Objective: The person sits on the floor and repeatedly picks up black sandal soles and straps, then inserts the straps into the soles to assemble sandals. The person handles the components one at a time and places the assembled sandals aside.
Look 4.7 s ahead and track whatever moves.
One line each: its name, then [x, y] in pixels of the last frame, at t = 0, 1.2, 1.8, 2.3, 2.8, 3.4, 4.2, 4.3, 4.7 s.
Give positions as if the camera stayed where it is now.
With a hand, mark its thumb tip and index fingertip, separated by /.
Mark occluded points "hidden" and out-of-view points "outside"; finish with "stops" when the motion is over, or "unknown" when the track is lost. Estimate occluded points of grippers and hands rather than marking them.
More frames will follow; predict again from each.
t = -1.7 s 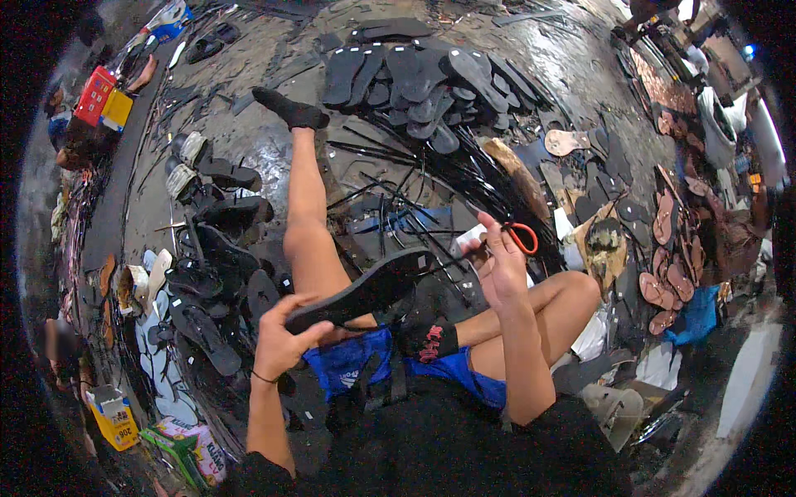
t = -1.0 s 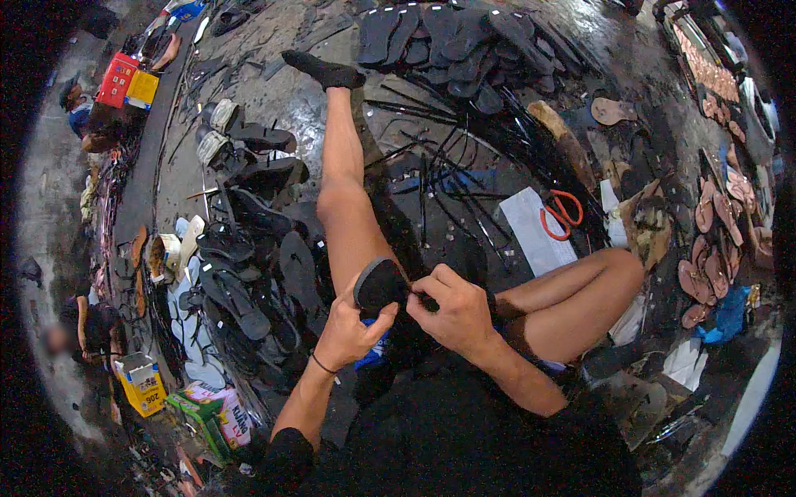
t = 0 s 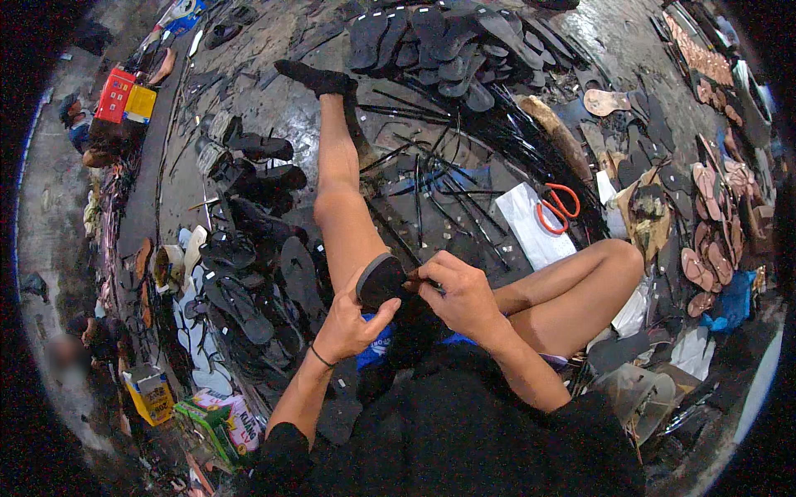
black flip-flop with strap: [382, 285] [369, 253] [431, 245] [395, 192] [344, 200] [361, 177] [273, 174] [274, 157] [274, 157]
orange-handled scissors: [552, 205] [552, 205] [552, 205] [552, 205] [552, 205] [498, 249] [541, 215] [567, 224] [510, 218]
left hand: [396, 303]/[392, 274] [375, 274]/[355, 239] [417, 297]/[433, 272] [404, 227]/[401, 197] [364, 211]/[363, 192] [353, 189]/[369, 173] [267, 161]/[246, 163] [262, 149]/[227, 157] [381, 71]/[356, 56]
right hand: [419, 288]/[418, 273] [427, 276]/[442, 229] [439, 192]/[435, 169] [433, 240]/[421, 229] [493, 201]/[497, 186] [483, 220]/[481, 235] [535, 211]/[558, 205] [554, 215]/[570, 205] [521, 174]/[528, 160]

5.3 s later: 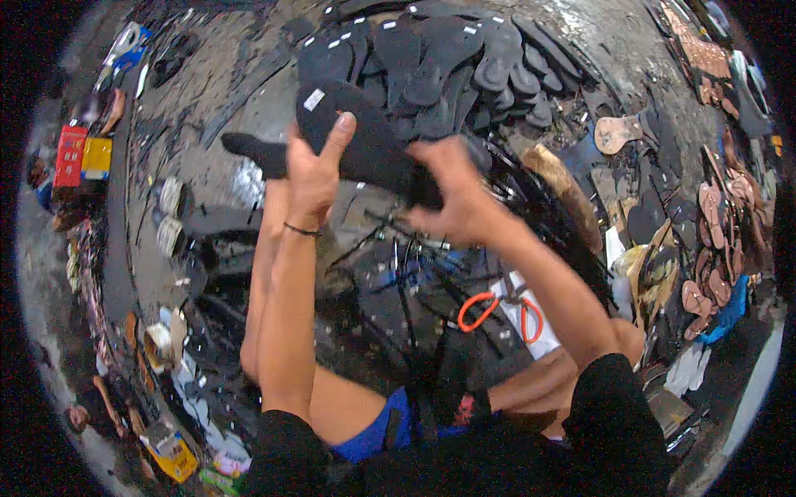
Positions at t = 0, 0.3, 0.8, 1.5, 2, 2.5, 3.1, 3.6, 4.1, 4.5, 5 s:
black sandal sole: [367, 143] [333, 473] outside outside outside outside [356, 492] outside outside outside outside
black sandal strap: hidden [400, 264] [316, 350] [378, 386] [382, 395] [392, 366] [387, 382] [393, 417] [390, 395] [414, 380] [413, 378]
left hand: [334, 123]/[316, 115] [305, 394]/[270, 368] [258, 364]/[233, 343] [342, 361]/[331, 332] [343, 358]/[336, 325] [375, 356]/[363, 331] [352, 396]/[321, 371] [372, 420]/[356, 404] [370, 403]/[364, 396] [379, 398]/[372, 383] [390, 398]/[385, 383]
right hand: [423, 193]/[430, 140] [396, 287]/[412, 282] [364, 316]/[374, 306] [404, 393]/[396, 371] [418, 406]/[405, 389] [397, 391]/[393, 363] [394, 391]/[390, 371] [393, 425]/[397, 411] [380, 401]/[390, 390] [399, 392]/[401, 374] [406, 385]/[411, 374]

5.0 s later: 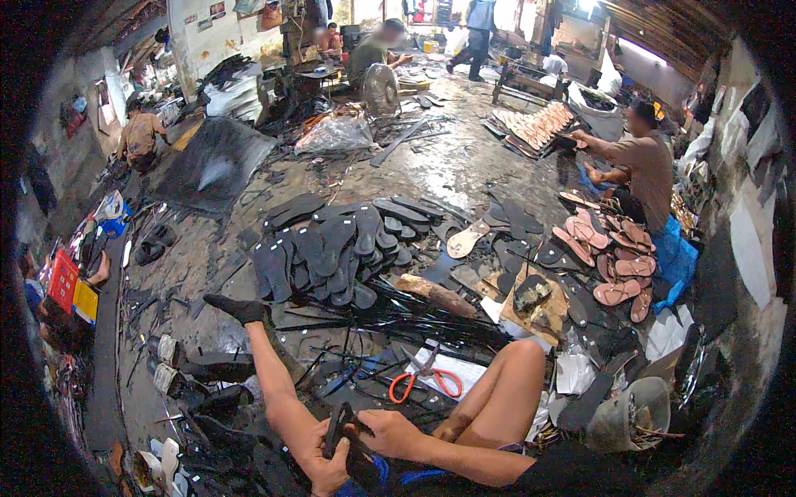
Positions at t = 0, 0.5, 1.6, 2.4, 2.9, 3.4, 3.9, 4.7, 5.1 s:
black sandal sole: [345, 441] [346, 439] [303, 401] [311, 398] [353, 425] [330, 451] [345, 453] [352, 450] [356, 449]
black sandal strap: [357, 425] [361, 426] [321, 350] [346, 393] [404, 370] [366, 443] [373, 443] [380, 438] [383, 442]
left hand: [343, 440]/[335, 426] [351, 445]/[345, 426] [341, 436]/[296, 407] [338, 429]/[312, 410] [346, 467]/[334, 447] [349, 457]/[343, 454] [359, 461]/[347, 444] [365, 459]/[354, 438] [367, 460]/[359, 442]
right hand: [354, 431]/[355, 423] [358, 434]/[354, 426] [366, 424]/[368, 420] [352, 431]/[352, 423] [389, 382]/[387, 376] [364, 445]/[361, 438] [368, 445]/[369, 436] [374, 446]/[376, 438] [379, 449]/[377, 439]

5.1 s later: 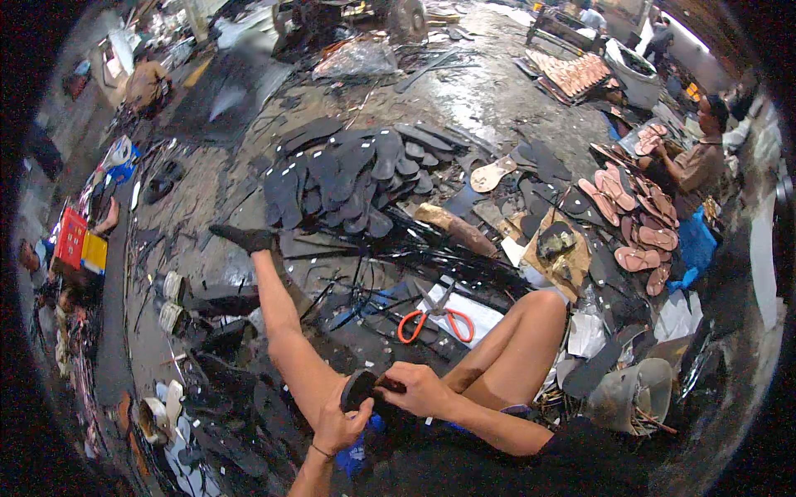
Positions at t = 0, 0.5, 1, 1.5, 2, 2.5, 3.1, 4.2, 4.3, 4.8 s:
orange-handled scissors: [437, 316] [437, 316] [437, 316] [437, 316] [437, 316] [437, 316] [438, 319] [455, 325] stops
black sandal sole: [359, 391] [369, 396] [391, 379] [419, 354] [370, 357] [343, 358] [235, 414] [230, 408] stops
black sandal strap: [388, 385] [387, 380] [414, 354] [440, 328] [380, 336] [335, 334] [223, 408] hidden hidden hidden
black sandal strap: hidden hidden hidden hidden hidden hidden hidden [349, 335] [347, 334] [349, 274]
left hand: [370, 404]/[363, 383] [372, 401]/[366, 371] [386, 391]/[370, 359] [387, 393]/[401, 379] [381, 374]/[365, 356] [346, 380]/[335, 360] [246, 429]/[210, 426] [327, 318]/[319, 302] [330, 317]/[323, 305] [346, 291]/[343, 286]
right hand: [383, 393]/[383, 382] [380, 387]/[381, 376] [405, 369]/[402, 350] [441, 315]/[431, 307] [393, 331]/[389, 303] [374, 383]/[369, 384] [423, 318]/[425, 315] [368, 351]/[364, 344] [366, 357]/[363, 349] [357, 304]/[355, 288]

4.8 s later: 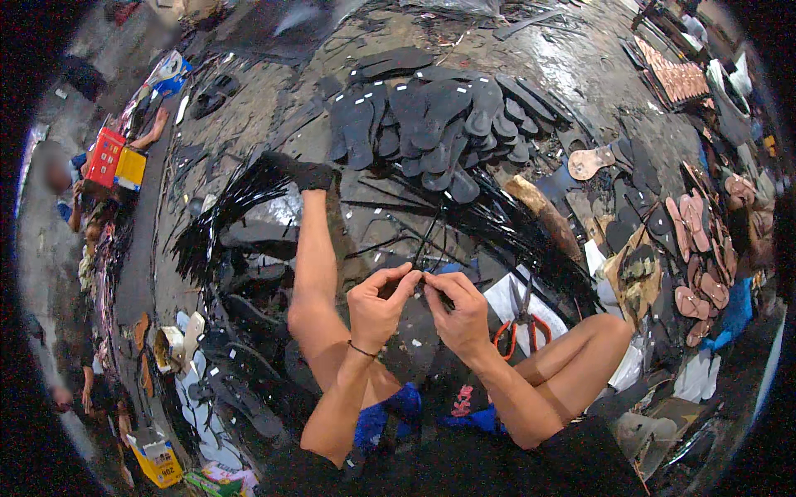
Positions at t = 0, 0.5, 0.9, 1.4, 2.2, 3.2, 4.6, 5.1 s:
black sandal strap: [423, 255] [457, 263] [452, 274] hidden hidden hidden hidden [409, 331]
black sandal sole: [357, 130] [341, 134] [383, 318] stops
bundle of glossy black straps: [230, 205] [230, 205] [228, 215] [228, 203] [427, 268] [415, 309] [484, 240] [438, 233]
left hand: [414, 276]/[411, 267] [371, 163]/[353, 163] [258, 209]/[247, 202] [210, 208]/[203, 201] [409, 259]/[405, 247] [406, 326]/[391, 283] [409, 306]/[391, 287] [401, 331]/[398, 320]
right hand: [425, 294]/[427, 274] [475, 266]/[475, 264] [465, 275]/[468, 272] [526, 273]/[533, 273] [423, 303]/[438, 276] [421, 335]/[428, 307] [490, 237]/[504, 215] [413, 345]/[413, 323]

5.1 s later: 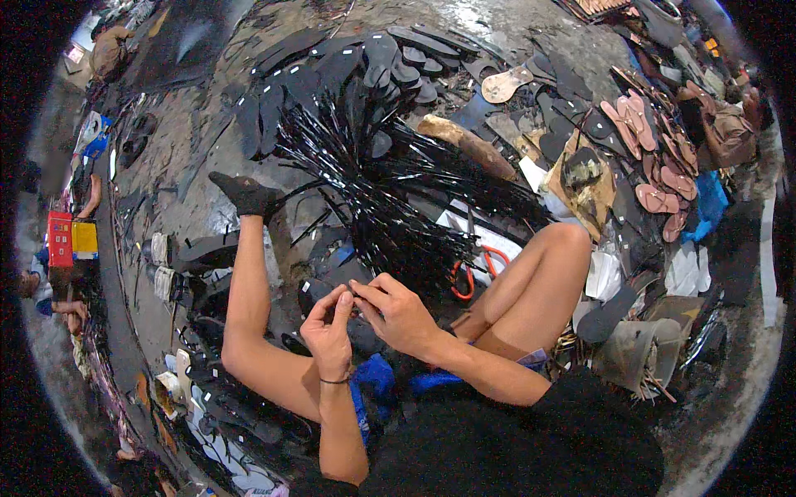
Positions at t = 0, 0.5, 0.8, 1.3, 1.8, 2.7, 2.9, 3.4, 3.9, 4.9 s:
black sandal strap: [352, 293] [363, 325] [363, 328] [362, 295] [359, 344] [412, 339] [407, 321] [330, 238] [349, 270] [346, 287]
black sandal sole: [330, 286] [330, 286] [330, 286] [345, 290] [336, 355] [387, 347] [372, 327] [326, 320] [327, 308] [309, 321]
left hand: [345, 296]/[340, 286] [337, 319]/[327, 301] [349, 322]/[340, 307] [329, 294]/[303, 287] [349, 366]/[334, 351] [392, 362]/[379, 334] [386, 352]/[365, 330] [349, 349]/[338, 329] [361, 358]/[333, 335] [352, 370]/[332, 353]
right hand: [358, 306]/[352, 284] [361, 322]/[351, 310] [360, 334]/[356, 319] [364, 304]/[366, 294] [356, 353]/[357, 339] [408, 342]/[408, 333] [405, 324]/[402, 314] [402, 313]/[403, 304] [368, 344]/[374, 327] [370, 351]/[370, 343]

